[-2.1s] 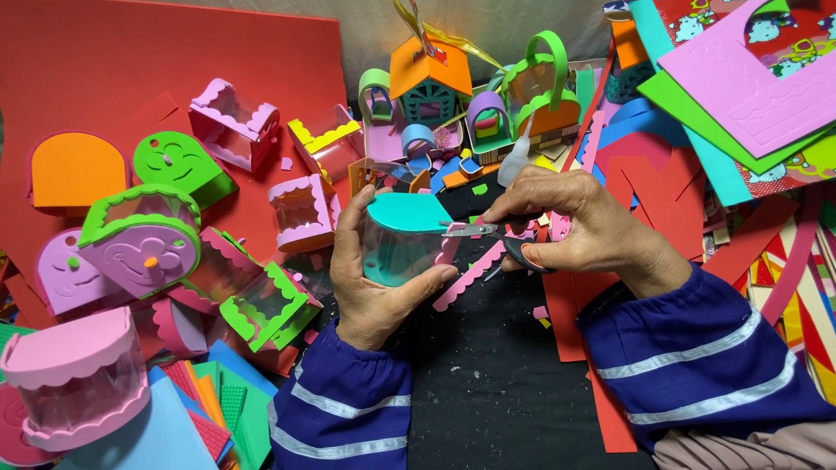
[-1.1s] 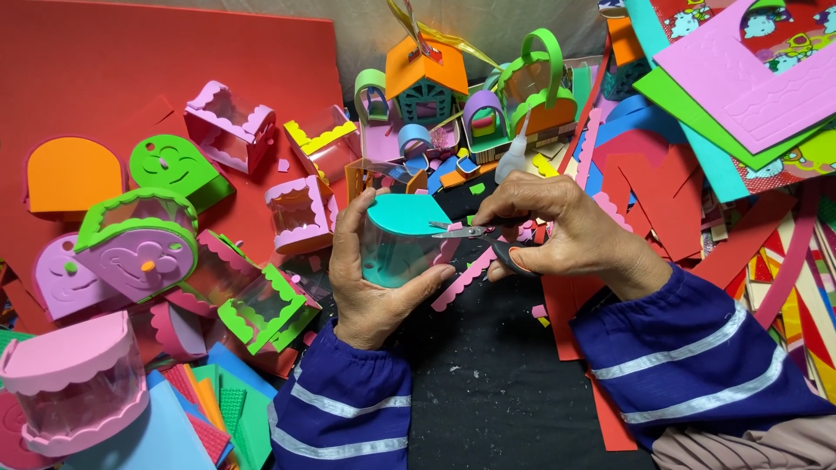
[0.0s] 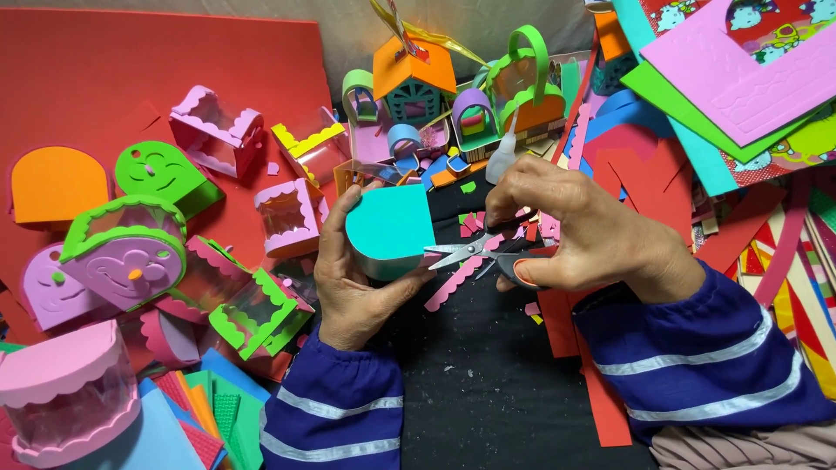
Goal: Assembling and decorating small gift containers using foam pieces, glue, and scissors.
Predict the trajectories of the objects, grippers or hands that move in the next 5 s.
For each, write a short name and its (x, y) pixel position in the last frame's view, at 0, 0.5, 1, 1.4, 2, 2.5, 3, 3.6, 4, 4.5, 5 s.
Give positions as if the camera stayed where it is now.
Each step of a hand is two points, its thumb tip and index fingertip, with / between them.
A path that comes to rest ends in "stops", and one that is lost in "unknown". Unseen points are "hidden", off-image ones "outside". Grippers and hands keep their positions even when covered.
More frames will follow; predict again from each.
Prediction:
teal foam and clear plastic container: (391, 232) (394, 236) (378, 236) (380, 243) (401, 280) (402, 282) (389, 291) (383, 291) (419, 281) (423, 289) (415, 289)
small black-handled scissors: (483, 252) (477, 247) (500, 221) (475, 258) (487, 261) stops
left hand: (434, 269)/(358, 189) (435, 272)/(364, 190) (414, 271)/(347, 185) (351, 241)/(353, 183) (364, 279)/(381, 187) (378, 302)/(383, 196) (330, 304)/(389, 200) (334, 279)/(396, 199) (384, 226)/(423, 214) (450, 318)/(419, 206) (431, 320)/(418, 221)
right hand: (502, 274)/(491, 223) (508, 251)/(483, 228) (505, 255)/(514, 215) (493, 274)/(494, 253) (463, 232)/(436, 215) (460, 245)/(434, 224) (448, 271)/(427, 255) (444, 305)/(413, 242) (448, 315)/(410, 228) (507, 250)/(514, 251) (525, 180)/(538, 161)

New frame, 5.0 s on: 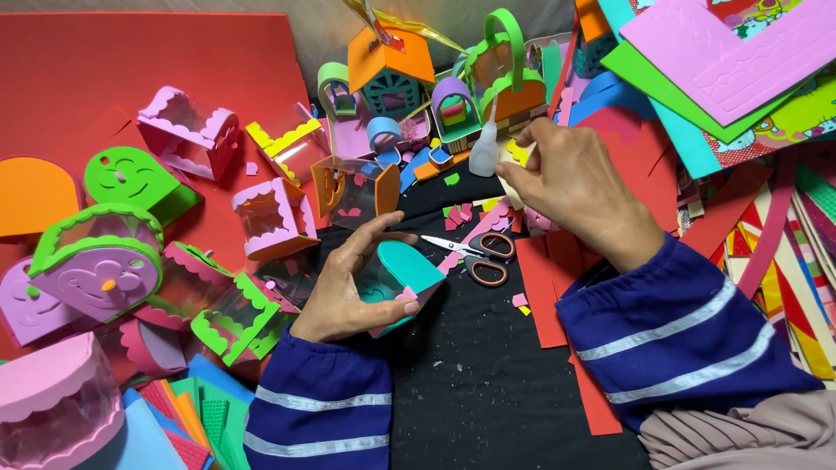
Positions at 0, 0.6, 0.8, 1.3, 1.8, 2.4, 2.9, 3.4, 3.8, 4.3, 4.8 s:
teal foam and clear plastic container: (398, 285) (399, 281) (396, 278) (379, 269) (358, 251) (363, 267) (380, 276) (391, 263) (379, 253) stops
small translucent glue bottle: (485, 150) (463, 148) (463, 151) (462, 152) (462, 152) (462, 152) (462, 154) (474, 164) (481, 181) (484, 245) (489, 238)
left hand: (415, 316)/(399, 215) (407, 332)/(392, 208) (400, 330)/(384, 203) (387, 310)/(362, 195) (388, 299)/(308, 182) (345, 287)/(323, 186) (352, 299)/(356, 194) (408, 311)/(374, 199) (386, 303)/(351, 194) (371, 304)/(340, 192) (373, 304)/(341, 193)
right hand: (508, 168)/(521, 148) (485, 163)/(493, 147) (476, 168)/(488, 141) (487, 238)/(491, 226) (497, 264)/(484, 229) (489, 230)/(486, 220) (467, 176)/(470, 133) (479, 188)/(477, 160) (480, 199)/(473, 191) (485, 261)/(471, 260) (495, 248)/(486, 248)

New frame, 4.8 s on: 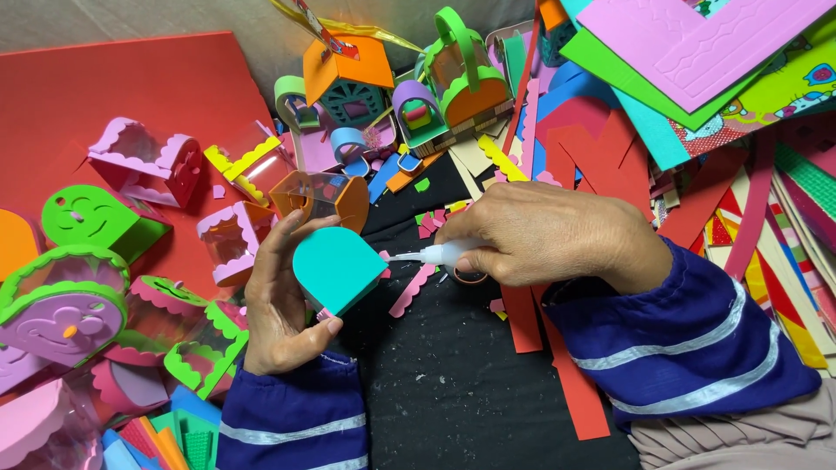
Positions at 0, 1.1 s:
left hand: (339, 327)/(298, 216) (370, 317)/(322, 221)
right hand: (454, 263)/(450, 260) (469, 256)/(477, 257)

